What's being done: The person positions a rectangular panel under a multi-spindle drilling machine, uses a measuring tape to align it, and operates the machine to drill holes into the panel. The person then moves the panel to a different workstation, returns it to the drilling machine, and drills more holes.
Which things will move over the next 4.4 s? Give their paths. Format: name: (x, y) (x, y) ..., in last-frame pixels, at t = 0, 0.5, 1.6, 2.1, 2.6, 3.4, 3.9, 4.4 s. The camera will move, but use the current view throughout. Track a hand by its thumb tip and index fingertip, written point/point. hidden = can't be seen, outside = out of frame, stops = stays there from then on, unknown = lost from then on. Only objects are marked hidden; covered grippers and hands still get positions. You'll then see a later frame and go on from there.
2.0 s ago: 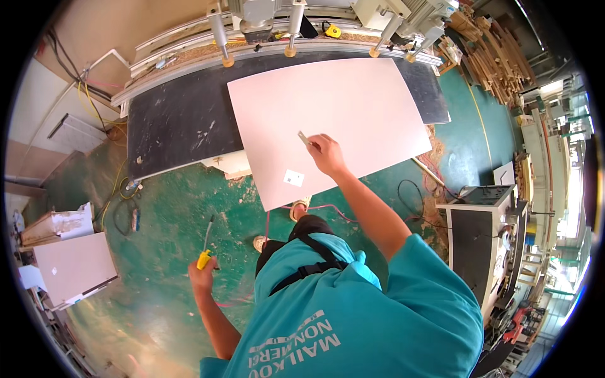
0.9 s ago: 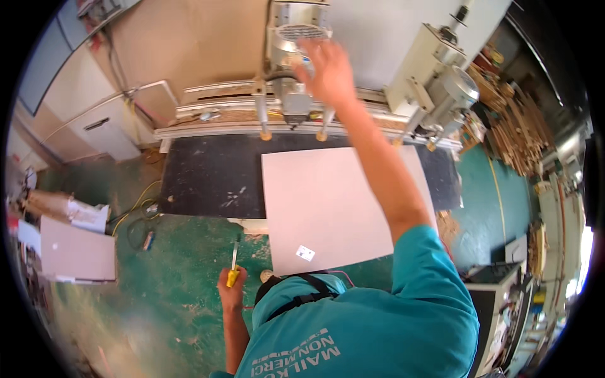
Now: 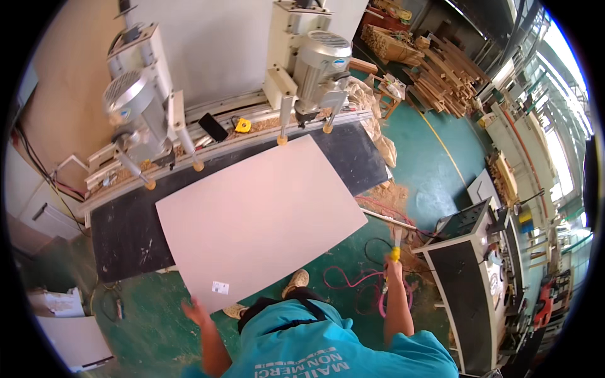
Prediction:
large white rectangular panel: (255, 215) (258, 212) (272, 213) stops
yellow air blow gun with pink hose: (395, 253) (363, 222) (398, 224) (312, 207) (300, 197) stops
yellow and black tape measure: (243, 126) (243, 126) (243, 126) (252, 129) (269, 167) (262, 152) (262, 147) (265, 147)
drill head with silver motor: (135, 109) (135, 109) (135, 109) (135, 109) (135, 109) (140, 103) (169, 91) (182, 91)
left hand: (191, 297)/(183, 299) (188, 285)/(191, 282) (248, 195)/(244, 196) (252, 135)/(244, 129) (266, 174)/(266, 175) (119, 157)/(126, 152) (143, 144)/(154, 148) (151, 141)/(158, 143)
right hand: (385, 255)/(383, 259) (352, 219)/(359, 218) (397, 232)/(405, 233) (320, 210)/(312, 197) (266, 186)/(253, 167) (256, 154)/(260, 155) (257, 149)/(259, 148) (258, 150)/(259, 148)

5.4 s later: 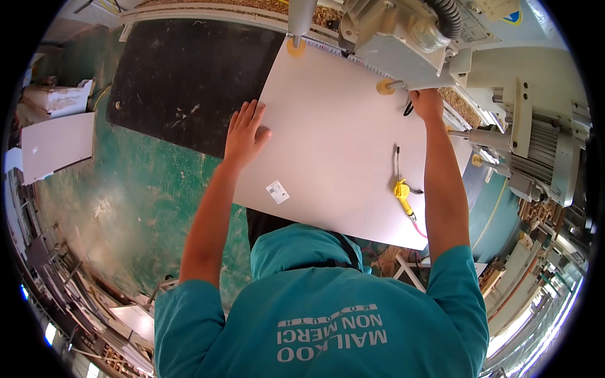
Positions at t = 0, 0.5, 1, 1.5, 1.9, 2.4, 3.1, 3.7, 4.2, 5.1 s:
yellow and black tape measure: (419, 96) (419, 97) (427, 105) (425, 71) (425, 71) (425, 71) (425, 71) (425, 71) (419, 68) (353, 183)
black smartphone: hidden hidden hidden hidden (402, 26) (408, 33) (409, 46) stops
left hand: (268, 129)/(263, 105) (266, 129)/(263, 107) (262, 131)/(261, 108) (257, 130)/(254, 108) (262, 116)/(255, 97) (264, 115)/(257, 97) (257, 108)/(242, 93) (272, 116)/(256, 102) (285, 122)/(267, 105) (348, 167)/(344, 168)
right hand: (413, 90)/(413, 87) (410, 90)/(412, 90) (415, 100)/(428, 81) (403, 87)/(417, 75) (384, 38)/(406, 35) (394, 44)/(401, 46) (378, 86)/(376, 81) (389, 92)/(390, 85) (409, 74)/(418, 63) (349, 183)/(349, 152)

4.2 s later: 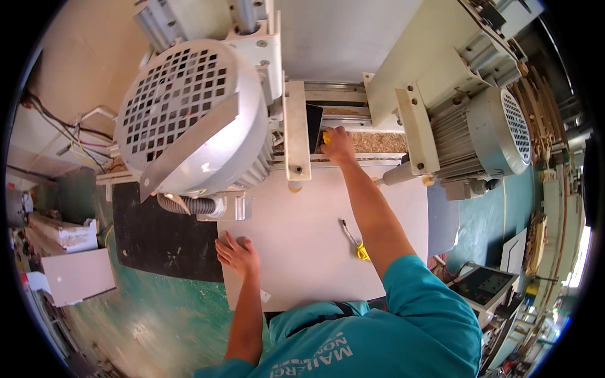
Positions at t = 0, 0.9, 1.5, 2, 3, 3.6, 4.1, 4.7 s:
yellow and black tape measure: (328, 137) (306, 269) (331, 185) (340, 171) (343, 167) (335, 137) (334, 140) (339, 227)
drill head with silver motor: (199, 123) (199, 123) (199, 123) (205, 123) (180, 125) stops
left hand: (245, 240)/(225, 232) (301, 256)/(302, 257) (186, 209)/(181, 205) (158, 162)/(166, 148) (239, 246)/(226, 239) (258, 253)/(247, 244) (255, 254)/(245, 243) (250, 252)/(241, 242)
right hand: (324, 147)/(328, 130) (307, 268)/(293, 247) (324, 181)/(325, 181) (330, 165)/(333, 164) (326, 179)/(325, 155) (333, 149)/(335, 136) (334, 146)/(333, 132) (334, 221)/(329, 221)

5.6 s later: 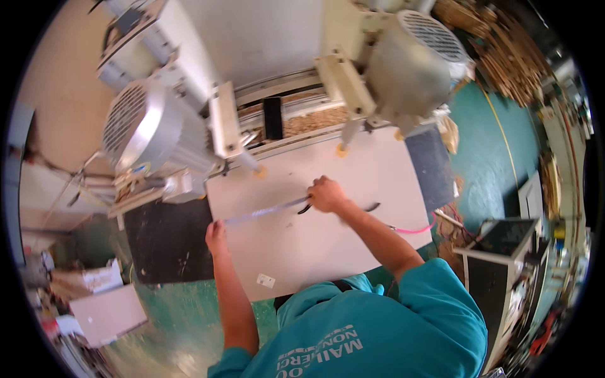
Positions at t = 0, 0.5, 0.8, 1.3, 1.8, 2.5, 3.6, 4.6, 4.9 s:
yellow air blow gun with pink hose: (367, 214) (367, 214) (367, 214) (367, 214) (367, 214) (367, 214) (411, 297) (427, 322) (392, 336)
yellow and black tape measure: (319, 195) (290, 170) (291, 164) (306, 150) (305, 148) (325, 183) (300, 116) stops
drill head with silver motor: (153, 132) (153, 132) (155, 132) (171, 125) (179, 119) (180, 124) stops
left hand: (220, 221)/(221, 223) (154, 201)/(159, 197) (139, 175)/(147, 160) (157, 170)/(161, 158) (159, 168)/(165, 157) (245, 243)/(244, 238) (281, 249)/(278, 240) (346, 266)/(345, 246) (397, 240)/(397, 219)
right hand: (310, 198)/(314, 196) (286, 170)/(287, 169) (284, 163)/(287, 164) (295, 151)/(299, 150) (293, 150)/(296, 149) (303, 193)/(311, 177) (404, 300)/(403, 298) (420, 320)/(418, 316) (380, 336)/(378, 333)

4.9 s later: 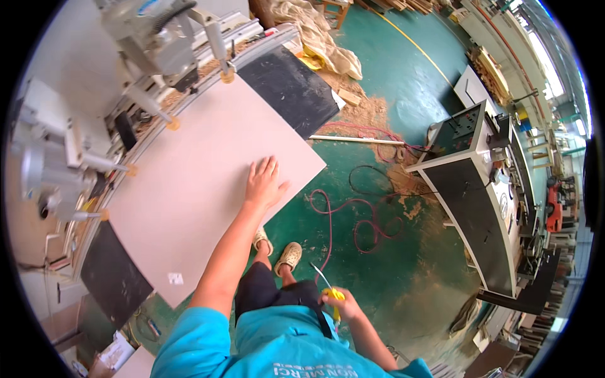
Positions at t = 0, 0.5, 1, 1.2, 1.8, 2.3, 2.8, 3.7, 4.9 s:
large white rectangular panel: (208, 184) (208, 184) (208, 184) (208, 184) (208, 184) (208, 184) (208, 184) (208, 184) (201, 215)
yellow air blow gun with pink hose: (336, 296) (345, 299) (386, 254) (362, 278) (344, 262) (347, 256) (370, 262) (384, 280) (343, 233)
left hand: (287, 183)/(276, 161) (305, 163)/(293, 144) (224, 259)/(216, 235) (219, 262)/(206, 226) (238, 249)/(222, 225) (235, 256)/(218, 214) (192, 194)/(174, 170) (170, 259)/(156, 257) (183, 300)/(174, 303)
right hand: (323, 299)/(322, 297) (332, 296)/(331, 295) (374, 258)/(377, 258) (355, 293)/(355, 283) (332, 274)/(330, 272) (334, 270)/(337, 267) (356, 278)/(359, 274) (379, 291)/(384, 285) (330, 250)/(333, 245)

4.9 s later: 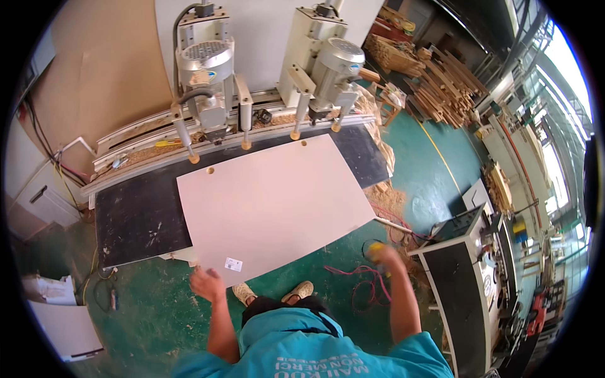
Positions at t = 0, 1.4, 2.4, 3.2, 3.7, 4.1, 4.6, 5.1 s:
large white rectangular panel: (272, 206) (274, 186) (271, 214) (264, 211) stops
yellow air blow gun with pink hose: (376, 250) (349, 248) (403, 232) (348, 263) (306, 283) (223, 257) (212, 265) (240, 244)
flat metal blade: hidden hidden hidden hidden hidden (204, 68) (199, 70) (309, 203)
left hand: (210, 270)/(198, 270) (300, 125)/(269, 135) (254, 200)/(249, 189) (201, 277)/(197, 278) (171, 303)/(171, 304) (230, 250)/(223, 243) (222, 258)/(220, 255) (253, 241)/(252, 240)
right hand: (369, 256)/(369, 255) (358, 241)/(355, 239) (399, 230)/(400, 236) (346, 268)/(348, 266) (302, 289)/(306, 287) (230, 266)/(223, 248) (210, 60)/(209, 50) (323, 191)/(316, 196)

